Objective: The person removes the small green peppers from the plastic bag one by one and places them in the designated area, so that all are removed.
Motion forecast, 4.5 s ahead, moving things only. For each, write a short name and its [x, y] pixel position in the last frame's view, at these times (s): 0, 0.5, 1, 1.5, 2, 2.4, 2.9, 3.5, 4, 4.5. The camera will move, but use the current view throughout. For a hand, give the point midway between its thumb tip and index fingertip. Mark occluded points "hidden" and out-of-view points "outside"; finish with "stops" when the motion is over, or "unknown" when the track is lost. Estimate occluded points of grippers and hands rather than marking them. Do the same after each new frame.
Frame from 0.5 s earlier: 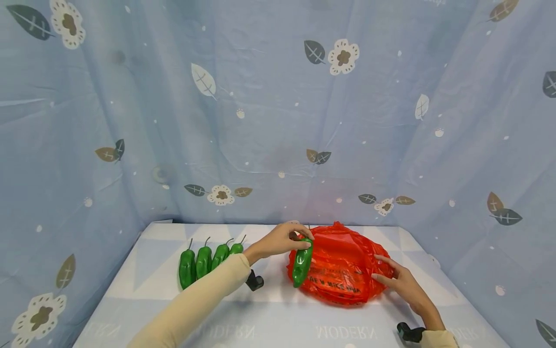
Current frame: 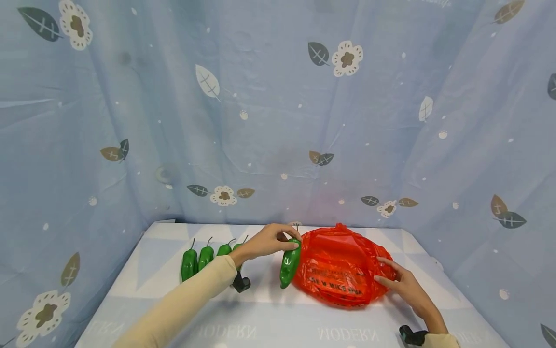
small green pepper: [290, 263] [278, 264] [268, 265] [260, 265] [257, 266] [255, 266] [252, 262] [250, 264] stops
left hand: [297, 245] [285, 246] [274, 246] [265, 247] [263, 249] [263, 249] [260, 245] [256, 245] stops

